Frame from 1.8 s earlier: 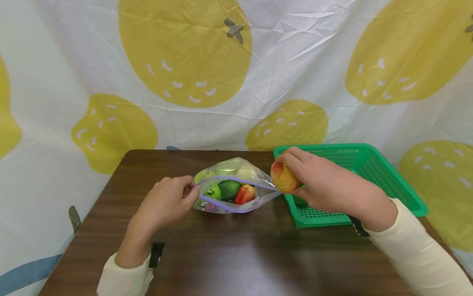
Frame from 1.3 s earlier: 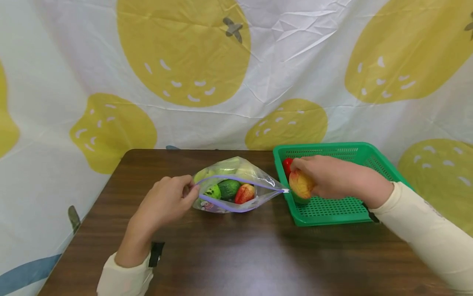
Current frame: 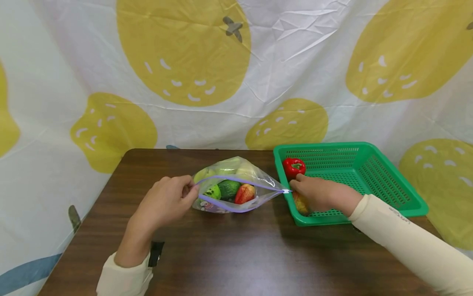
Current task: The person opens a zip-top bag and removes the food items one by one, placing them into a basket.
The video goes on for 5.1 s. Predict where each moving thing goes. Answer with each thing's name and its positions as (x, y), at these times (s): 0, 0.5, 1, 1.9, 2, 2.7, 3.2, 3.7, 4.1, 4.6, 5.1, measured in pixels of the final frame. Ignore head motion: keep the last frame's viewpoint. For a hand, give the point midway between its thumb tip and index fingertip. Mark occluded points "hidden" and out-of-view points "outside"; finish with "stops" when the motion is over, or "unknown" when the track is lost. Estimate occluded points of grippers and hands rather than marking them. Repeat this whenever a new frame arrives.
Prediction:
yellow-orange mango: (302, 203) (304, 207) (309, 209) stops
light green custard apple with dark spots: (213, 192) (213, 192) (213, 192) (213, 192) (213, 192) (213, 192) (210, 194) (211, 194) (214, 194) (219, 196) (225, 198)
right hand: (294, 196) (296, 201) (294, 186) (230, 199) (226, 197) (201, 195) (203, 189) (209, 191) (217, 195) (218, 192) (222, 193)

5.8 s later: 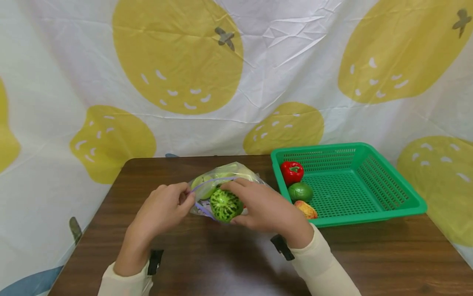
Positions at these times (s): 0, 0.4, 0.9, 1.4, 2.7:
clear zip-top bag with purple seal: (223, 183) (221, 183) (218, 192) (229, 194) (231, 193)
light green custard apple with dark spots: (225, 204) (226, 204) (238, 193) (265, 176) (314, 162)
right hand: (224, 201) (224, 202) (232, 190) (260, 175) (306, 161)

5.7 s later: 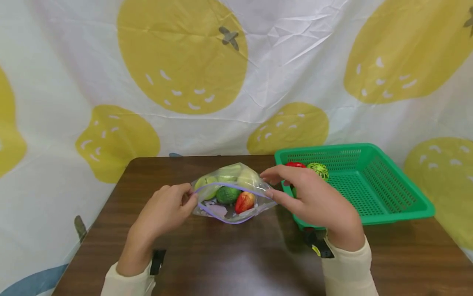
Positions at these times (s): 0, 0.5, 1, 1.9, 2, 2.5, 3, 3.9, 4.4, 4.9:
red and yellow pear-shaped fruit: (245, 201) (245, 201) (240, 204) (233, 207) (233, 206) (232, 204) (230, 202) (232, 203) (248, 190) (273, 174)
right hand: (259, 183) (228, 201) (227, 195) (232, 204) (233, 204) (232, 201) (229, 201) (228, 203) (241, 187) (263, 175)

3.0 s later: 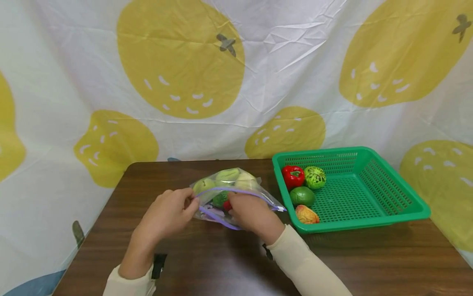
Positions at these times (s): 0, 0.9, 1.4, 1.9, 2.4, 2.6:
red and yellow pear-shaped fruit: (228, 206) (230, 206) (246, 193) (270, 177) (292, 170) (301, 167)
right hand: (228, 205) (226, 206) (239, 190) (261, 178) (283, 173) (292, 172)

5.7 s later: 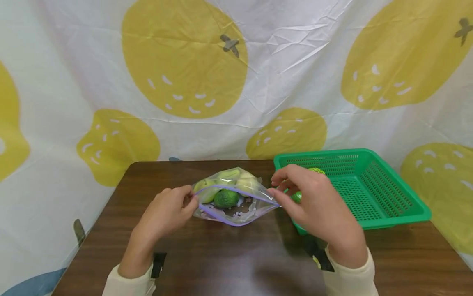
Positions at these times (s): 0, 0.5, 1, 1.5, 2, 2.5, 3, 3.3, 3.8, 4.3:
dark green avocado: (226, 199) (226, 199) (226, 199) (221, 203) (221, 206) (223, 209) (226, 209) (230, 210) (233, 211) (236, 212)
right hand: (265, 186) (230, 206) (222, 201) (214, 200) (220, 203) (223, 207) (225, 205) (227, 206) (229, 208) (231, 209)

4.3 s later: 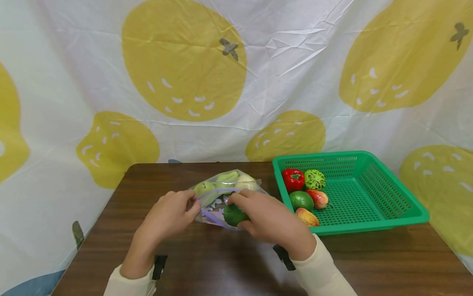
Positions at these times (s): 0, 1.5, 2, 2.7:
clear zip-top bag with purple seal: (226, 195) (233, 200) stops
dark green avocado: (235, 215) (273, 189) (292, 181) (311, 178)
right hand: (230, 211) (265, 186) (282, 178) (304, 179)

